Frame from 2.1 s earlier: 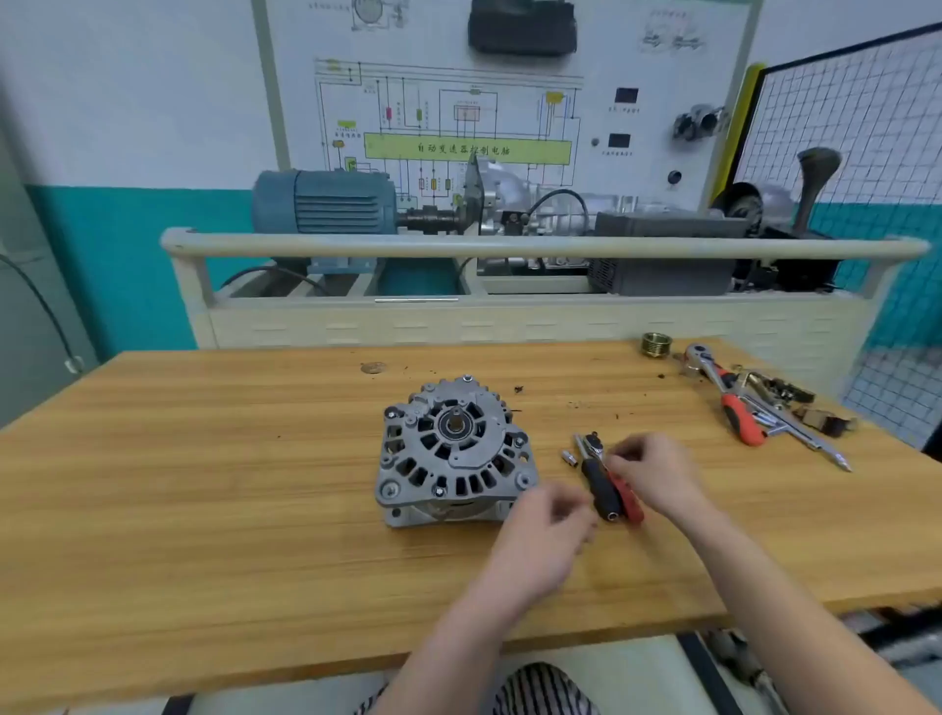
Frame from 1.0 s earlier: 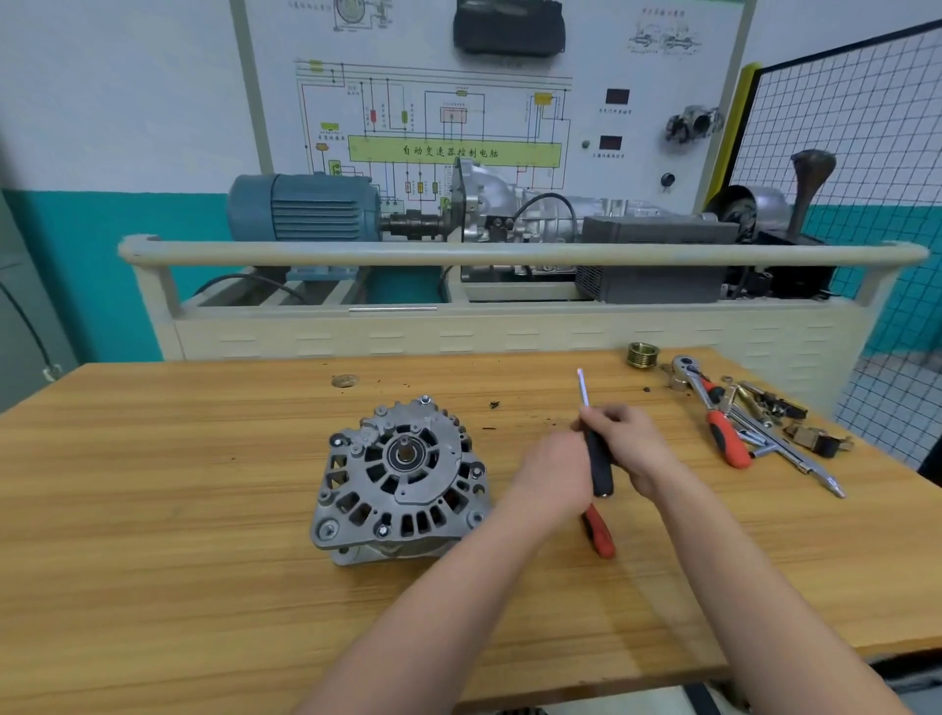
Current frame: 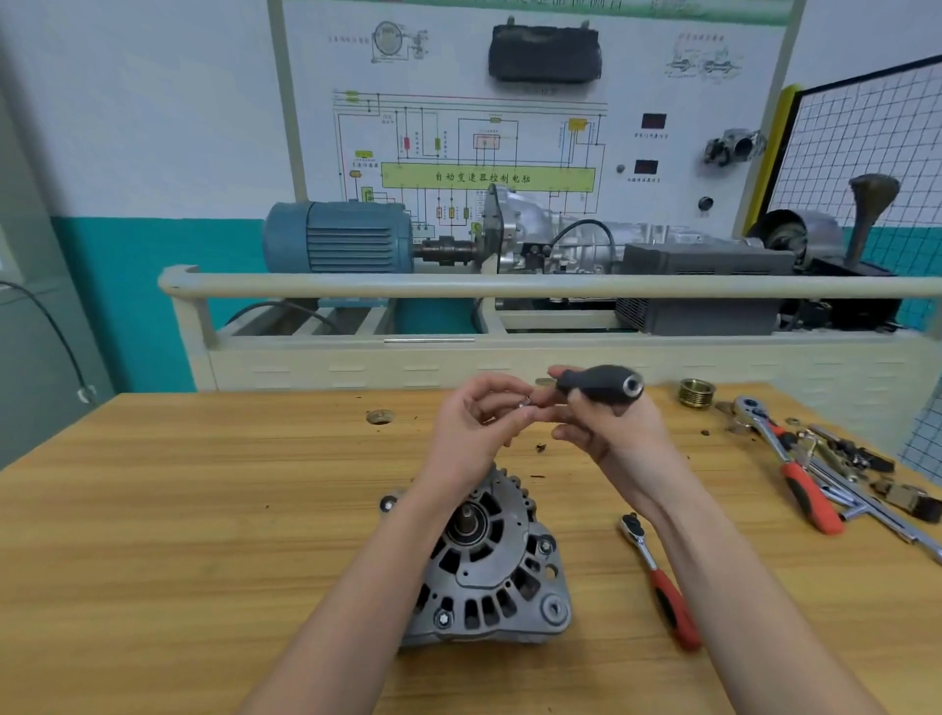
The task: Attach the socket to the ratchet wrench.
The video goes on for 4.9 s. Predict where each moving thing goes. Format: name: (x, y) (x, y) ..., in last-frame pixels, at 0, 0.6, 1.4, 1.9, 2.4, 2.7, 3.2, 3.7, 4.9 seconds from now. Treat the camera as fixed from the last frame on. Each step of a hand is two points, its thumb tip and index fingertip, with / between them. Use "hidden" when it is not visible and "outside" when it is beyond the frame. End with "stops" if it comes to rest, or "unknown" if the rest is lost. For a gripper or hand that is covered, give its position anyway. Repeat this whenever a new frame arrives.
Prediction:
small silver socket: (524, 404) (503, 395) (513, 386) (520, 411) hidden hidden hidden hidden hidden
black-handled socket driver: (593, 385) (642, 326) (635, 318) (616, 321) (562, 312) (570, 346) (510, 347) (522, 364) (468, 427)
small red-handled ratchet wrench: (661, 582) (661, 582) (661, 582) (661, 582) (661, 582) (661, 582) (661, 581) (630, 492) (584, 472)
left hand: (532, 412)/(529, 390) (502, 386)/(511, 382) (508, 395)/(523, 389) (537, 414)/(537, 432) (541, 424)/(528, 447) (540, 421)/(534, 448) (503, 385)/(524, 413) (480, 397)/(500, 407) (465, 416)/(412, 455)
right hand: (564, 400)/(550, 371) (597, 285)/(604, 343) (602, 276)/(600, 340) (572, 289)/(588, 353) (512, 304)/(547, 351) (510, 334)/(521, 362) (616, 533)/(641, 534) (606, 434)/(582, 443) (533, 376)/(523, 403)

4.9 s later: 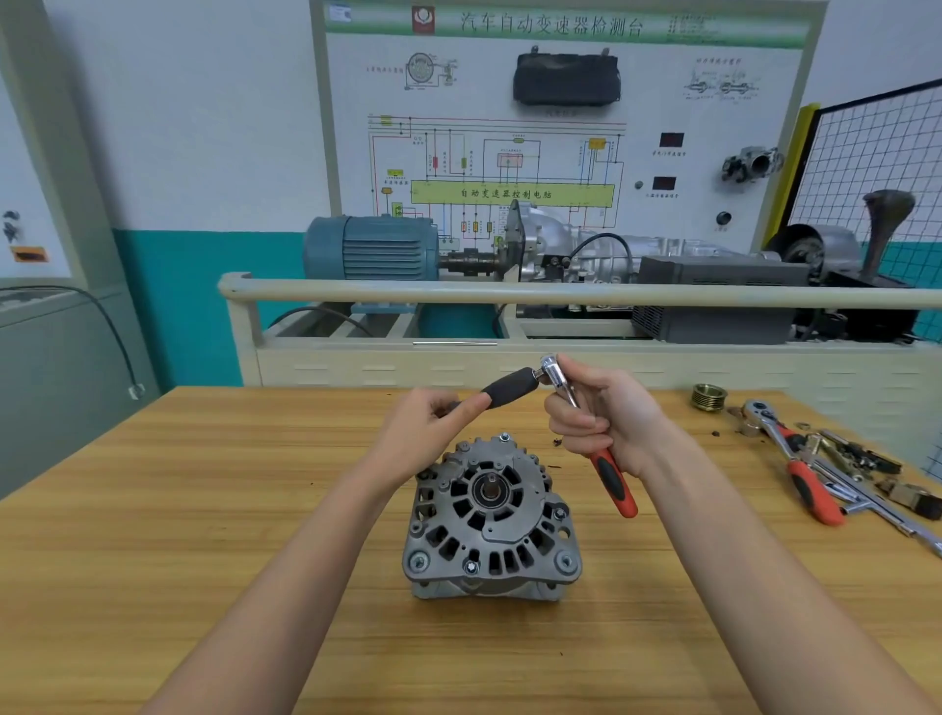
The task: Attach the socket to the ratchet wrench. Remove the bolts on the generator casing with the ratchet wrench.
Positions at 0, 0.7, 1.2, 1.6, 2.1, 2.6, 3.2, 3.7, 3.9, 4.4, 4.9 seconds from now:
small silver socket: hidden hidden hidden hidden hidden (406, 452) (426, 498) (457, 533) (453, 523) (449, 512) (449, 515)
black-handled socket driver: (497, 394) (501, 391) (490, 385) (482, 383) (472, 379) (393, 341) (425, 383) (450, 419) (445, 423) (425, 427) (448, 441)
small red-handled ratchet wrench: (592, 439) (605, 432) (567, 405) (541, 397) (534, 404) (451, 287) (491, 355) (511, 401) (507, 416) (475, 421) (526, 427)
silver generator: (490, 515) (490, 515) (490, 515) (490, 515) (490, 515) (490, 515) (487, 524) (485, 502) (481, 492) (477, 481) (474, 487)
left hand: (492, 395)/(446, 428) (498, 396)/(456, 429) (491, 390)/(463, 438) (482, 376)/(460, 425) (476, 376)/(448, 427) (436, 348)/(398, 384) (473, 393)/(428, 432) (491, 426)/(456, 467) (482, 431)/(452, 467) (467, 428)/(445, 470) (485, 435)/(459, 470)
right hand: (550, 361)/(541, 384) (556, 352)/(550, 378) (531, 342)/(528, 369) (516, 342)/(497, 369) (502, 340)/(498, 367) (548, 320)/(531, 323) (438, 497)/(445, 447) (460, 455)/(451, 436) (454, 447)/(448, 438) (452, 445)/(433, 402) (563, 369)/(554, 426)

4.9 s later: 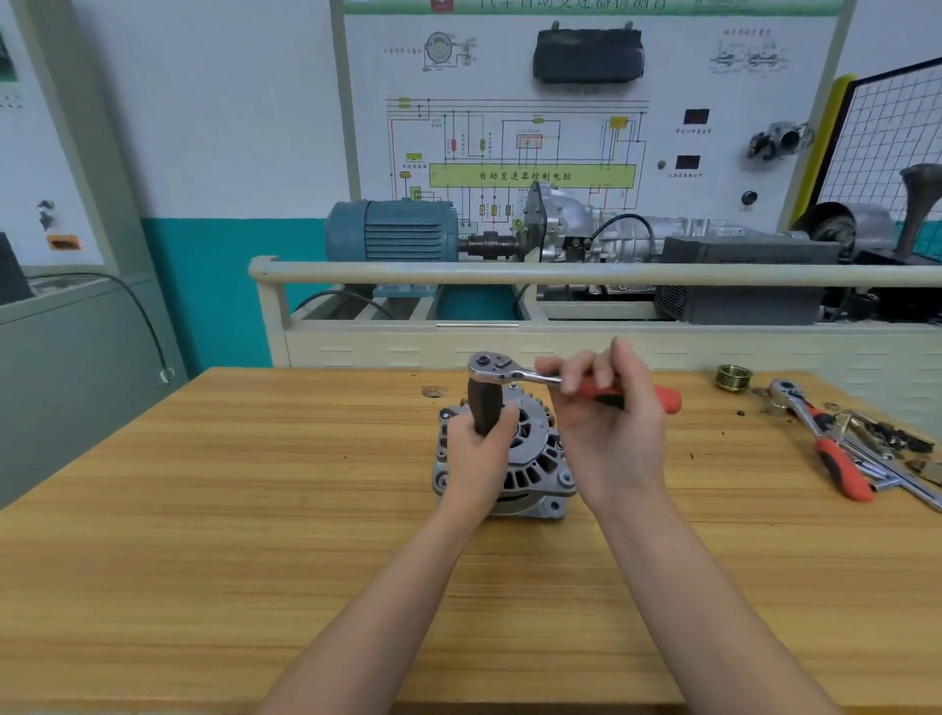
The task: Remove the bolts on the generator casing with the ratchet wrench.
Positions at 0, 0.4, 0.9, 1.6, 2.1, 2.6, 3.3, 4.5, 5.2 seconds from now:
black-handled socket driver: (484, 411) (492, 403) (475, 394) (497, 404) (488, 403) (500, 398) (507, 411) (479, 396) (477, 397)
small red-handled ratchet wrench: (575, 385) (557, 353) (559, 379) (548, 347) (567, 380) (565, 362) (553, 354) (564, 392) (556, 378)
left hand: (520, 405)/(496, 438) (541, 410)/(524, 417) (518, 382)/(492, 402) (552, 403)/(520, 427) (536, 401)/(507, 416) (538, 399)/(516, 413) (571, 420)/(530, 435) (514, 388)/(496, 402) (523, 385)/(500, 406)
right hand: (604, 336)/(597, 389) (584, 286)/(604, 332) (621, 330)/(639, 389) (563, 283)/(601, 314) (622, 321)/(645, 374) (608, 299)/(629, 340) (562, 286)/(601, 312) (637, 343)/(638, 396) (622, 322)/(630, 369)

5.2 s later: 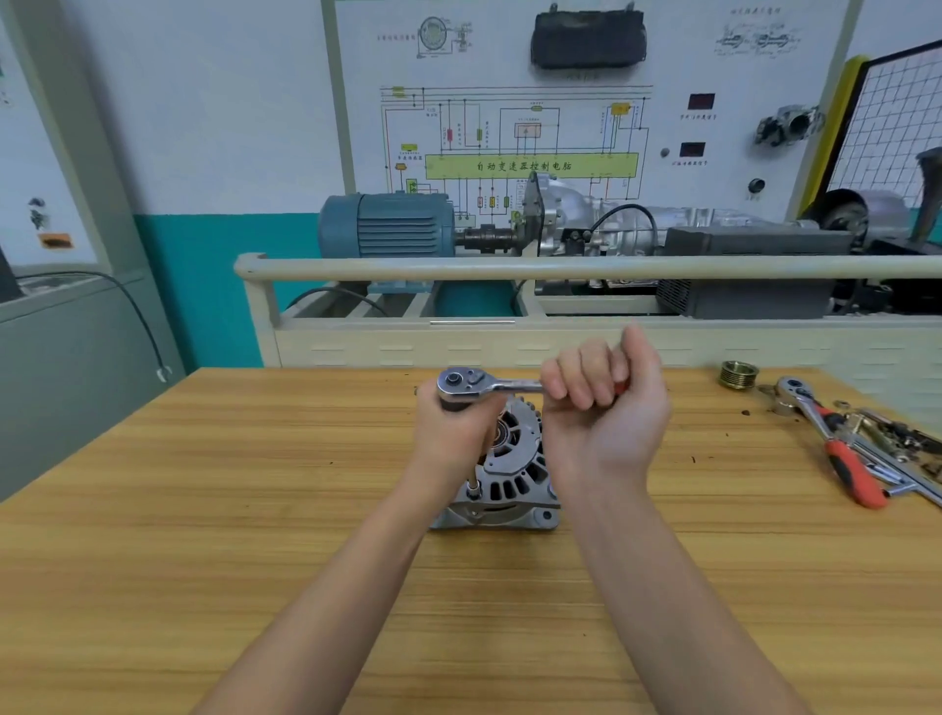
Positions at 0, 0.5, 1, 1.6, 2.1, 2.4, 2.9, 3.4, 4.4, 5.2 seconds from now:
black-handled socket driver: (456, 407) (477, 426) (468, 416) (472, 407) (484, 420) (469, 409) (476, 421) (462, 408) (470, 417) (476, 409)
small red-handled ratchet wrench: (540, 386) (531, 364) (554, 407) (554, 389) (545, 368) (554, 393) (534, 367) (544, 405) (554, 400) (561, 401)
left hand: (507, 392)/(480, 417) (543, 432)/(502, 452) (508, 408)/(486, 427) (520, 403)/(490, 419) (551, 433)/(507, 451) (516, 401)/(490, 421) (541, 426)/(506, 451) (491, 403)/(483, 425) (508, 411)/(489, 433) (511, 404)/(498, 428)
right hand: (612, 325)/(619, 379) (554, 284)/(593, 322) (636, 349)/(642, 410) (627, 330)/(634, 379) (578, 288)/(609, 332) (630, 335)/(636, 388) (570, 286)/(602, 330) (632, 359)/(626, 421) (628, 340)/(643, 400) (643, 347)/(649, 410)

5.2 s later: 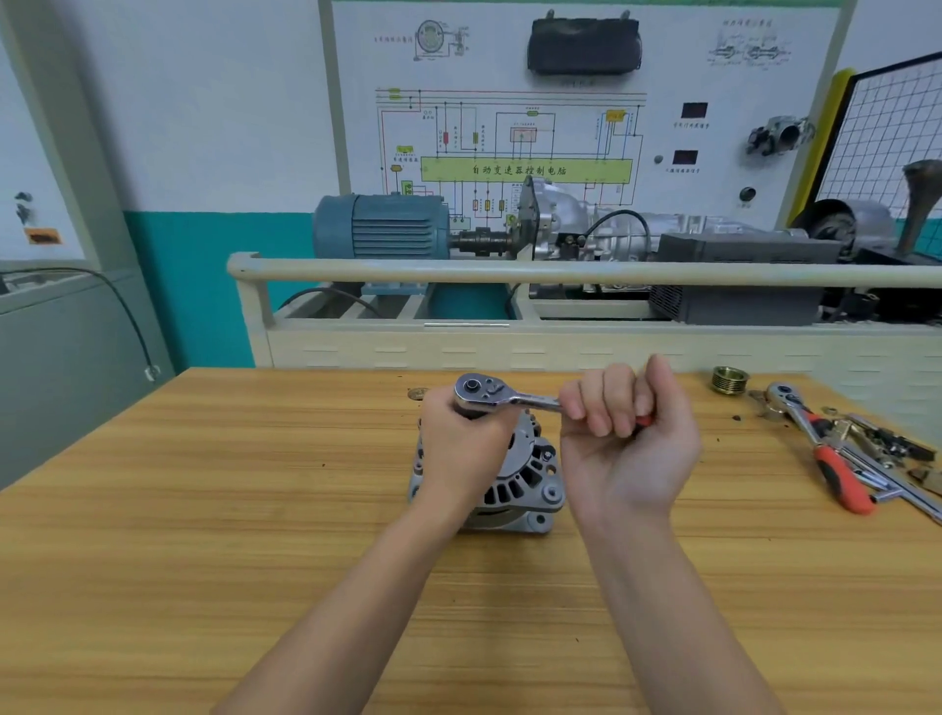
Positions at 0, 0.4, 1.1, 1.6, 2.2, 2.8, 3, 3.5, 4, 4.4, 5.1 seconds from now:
small red-handled ratchet wrench: (556, 405) (547, 370) (537, 362) (548, 408) (542, 393) (536, 367) (553, 390) (545, 368) (553, 408) (540, 364) (534, 372)
left hand: (506, 408)/(493, 432) (545, 429)/(504, 444) (544, 427)/(505, 450) (499, 404)/(483, 432) (505, 409)/(481, 431) (546, 438)/(498, 452) (528, 409)/(489, 429) (547, 436)/(506, 452) (506, 404)/(482, 425) (550, 436)/(501, 453) (530, 437)/(498, 455)
right hand: (639, 353)/(645, 415) (579, 299)/(611, 339) (570, 290)/(604, 329) (634, 359)/(636, 424) (613, 332)/(626, 388) (562, 289)/(594, 328) (616, 326)/(632, 375) (578, 296)/(611, 337) (640, 362)/(641, 425) (565, 290)/(600, 327) (573, 296)/(605, 338)

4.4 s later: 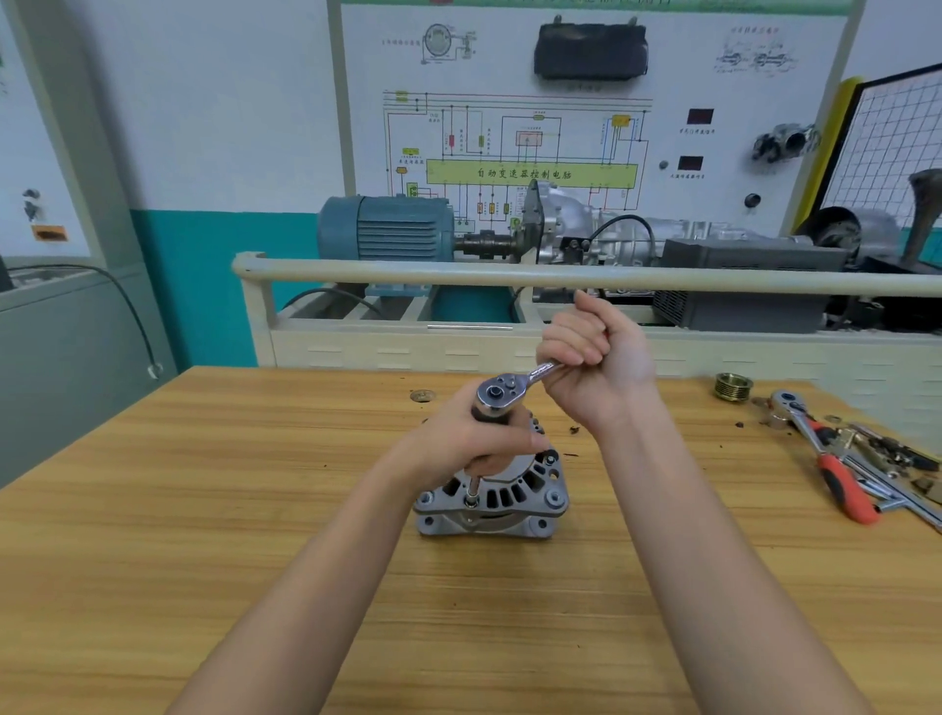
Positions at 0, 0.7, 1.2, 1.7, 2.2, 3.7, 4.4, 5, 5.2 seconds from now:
black-handled socket driver: (489, 419) (474, 426) (468, 413) (475, 430) (470, 424) (477, 429) (471, 426) (477, 420) (470, 422)
small red-handled ratchet wrench: (546, 369) (540, 377) (552, 412) (537, 380) (547, 397) (565, 417) (559, 423) (563, 399) (558, 415)
left hand: (555, 441)/(506, 457) (535, 441)/(503, 459) (508, 408)/(490, 434) (532, 437)/(487, 455) (522, 429)/(491, 451) (524, 422)/(496, 447) (516, 418)/(492, 443) stops
right hand: (571, 295)/(607, 332) (580, 301)/(612, 344) (643, 369)/(637, 432) (577, 298)/(606, 341) (619, 329)/(634, 387) (647, 358)/(656, 422) (649, 374)/(647, 441) (635, 340)/(651, 396) (648, 368)/(645, 431)

